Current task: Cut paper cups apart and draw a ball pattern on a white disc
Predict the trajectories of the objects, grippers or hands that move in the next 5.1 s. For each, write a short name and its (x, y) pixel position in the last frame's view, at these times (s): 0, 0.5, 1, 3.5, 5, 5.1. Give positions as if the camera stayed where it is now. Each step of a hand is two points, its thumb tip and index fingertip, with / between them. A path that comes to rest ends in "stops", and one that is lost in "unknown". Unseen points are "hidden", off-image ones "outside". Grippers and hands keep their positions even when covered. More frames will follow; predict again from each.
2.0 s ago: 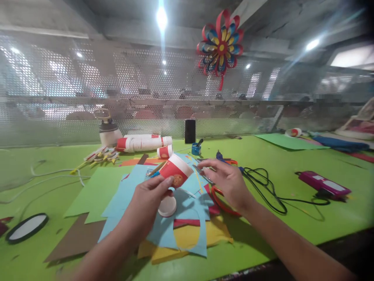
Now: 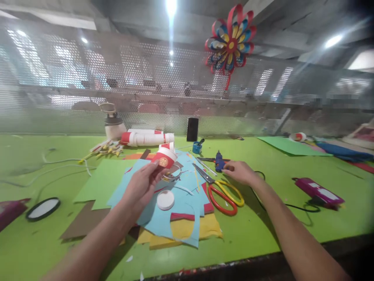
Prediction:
red and white paper cup: (165, 158) (160, 157) (156, 156) (168, 158) (170, 161) (171, 161)
scissors with red and yellow handles: (219, 191) (219, 191) (219, 191) (196, 190) hidden hidden
left hand: (158, 163)/(160, 163) (154, 162)/(156, 161) (151, 160)/(152, 158) (162, 160)/(162, 165) (166, 162)/(164, 168) (167, 162)/(164, 168)
right hand: (222, 170)/(223, 169) (223, 188)/(216, 177) (221, 184)/(219, 177) (201, 193)/(197, 193) unknown

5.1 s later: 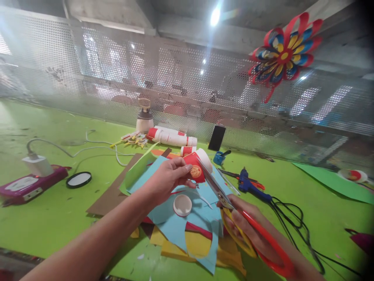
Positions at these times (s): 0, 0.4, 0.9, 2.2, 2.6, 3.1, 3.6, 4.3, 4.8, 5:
red and white paper cup: (198, 165) (197, 164) (201, 168) (201, 172) (202, 172) (211, 187) (211, 187) (205, 208) (218, 206) (219, 205)
red cup piece with gold emblem: hidden hidden hidden hidden hidden (183, 177) (185, 173) (174, 157) stops
scissors with red and yellow handles: hidden (236, 214) (236, 214) hidden (234, 220) (232, 210) (246, 196) (254, 234) stops
left hand: (198, 166)/(193, 171) (197, 165)/(195, 162) (195, 179)/(202, 164) (190, 188)/(204, 177) (191, 189)/(205, 178) (190, 178)/(195, 168) (186, 172)/(187, 167) (179, 157)/(174, 153) stops

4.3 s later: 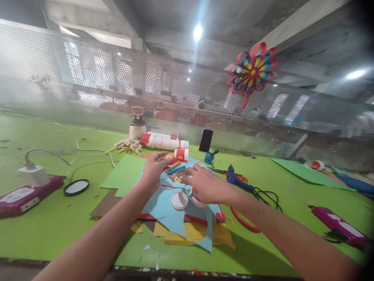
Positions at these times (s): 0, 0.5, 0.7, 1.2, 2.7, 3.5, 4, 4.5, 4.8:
red and white paper cup: (200, 200) (210, 198) (212, 197) (184, 138) (167, 151) stops
red cup piece with gold emblem: (170, 158) (170, 159) (170, 159) (191, 179) (185, 164) (197, 148) (204, 155) (207, 160) (205, 160)
scissors with red and yellow handles: (241, 215) (241, 215) (241, 215) (241, 215) (238, 197) (239, 168) (230, 176) (231, 177) (227, 175)
left hand: (175, 158)/(169, 155) (175, 158)/(170, 155) (174, 158)/(170, 155) (192, 181)/(193, 174) (189, 165)/(181, 164) (196, 147)/(191, 147) (202, 154)/(197, 156) (207, 159)/(202, 161) (208, 161)/(202, 162)
right hand: (196, 191)/(184, 185) (203, 193)/(200, 181) (209, 190)/(208, 182) (186, 138)/(187, 134) (243, 207)/(234, 193) (215, 184)/(203, 185) (214, 192)/(200, 187) stops

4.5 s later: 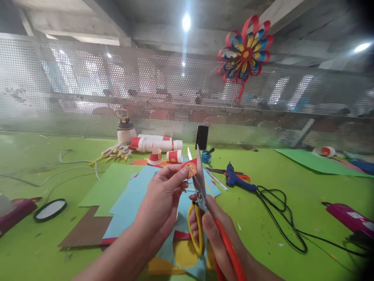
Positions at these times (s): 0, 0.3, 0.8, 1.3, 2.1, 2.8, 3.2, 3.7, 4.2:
left hand: (190, 167)/(186, 169) (191, 170)/(186, 170) (192, 172)/(185, 173) stops

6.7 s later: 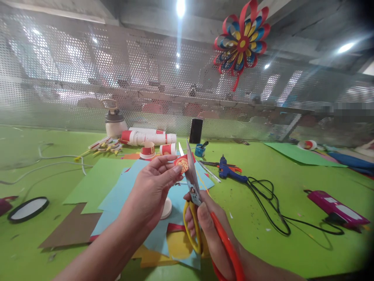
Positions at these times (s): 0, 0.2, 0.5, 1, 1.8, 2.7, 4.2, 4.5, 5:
red cup piece with gold emblem: (182, 165) (182, 165) (182, 165) (181, 164) (180, 164) (178, 164) (173, 165) stops
scissors with red and yellow handles: (198, 204) (198, 204) (198, 204) (197, 205) (197, 206) (196, 206) (195, 210) stops
left hand: (185, 165)/(177, 158) (185, 165)/(177, 158) (185, 165)/(176, 158) (183, 164)/(173, 156) (179, 163)/(171, 154) (178, 162)/(169, 151) (175, 162)/(166, 148) stops
right hand: (198, 203)/(185, 203) (198, 203)/(187, 204) (198, 204)/(187, 204) (198, 203)/(187, 204) (198, 204)/(185, 205) (197, 205)/(185, 206) (197, 208)/(185, 210) (196, 210)/(184, 212) (195, 209)/(184, 213)

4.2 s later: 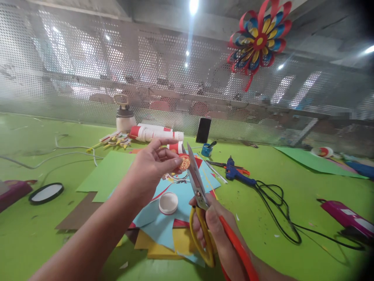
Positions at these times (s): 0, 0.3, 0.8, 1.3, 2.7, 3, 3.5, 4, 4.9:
red cup piece with gold emblem: (183, 162) (182, 162) (182, 162) (181, 162) (189, 163) stops
left hand: (187, 158)/(177, 144) (187, 159)/(177, 143) (186, 159)/(177, 143) (185, 159)/(177, 142) (194, 165)/(183, 146) (196, 166)/(185, 148) (196, 168)/(186, 148) (194, 166)/(184, 146) (192, 165)/(183, 144)

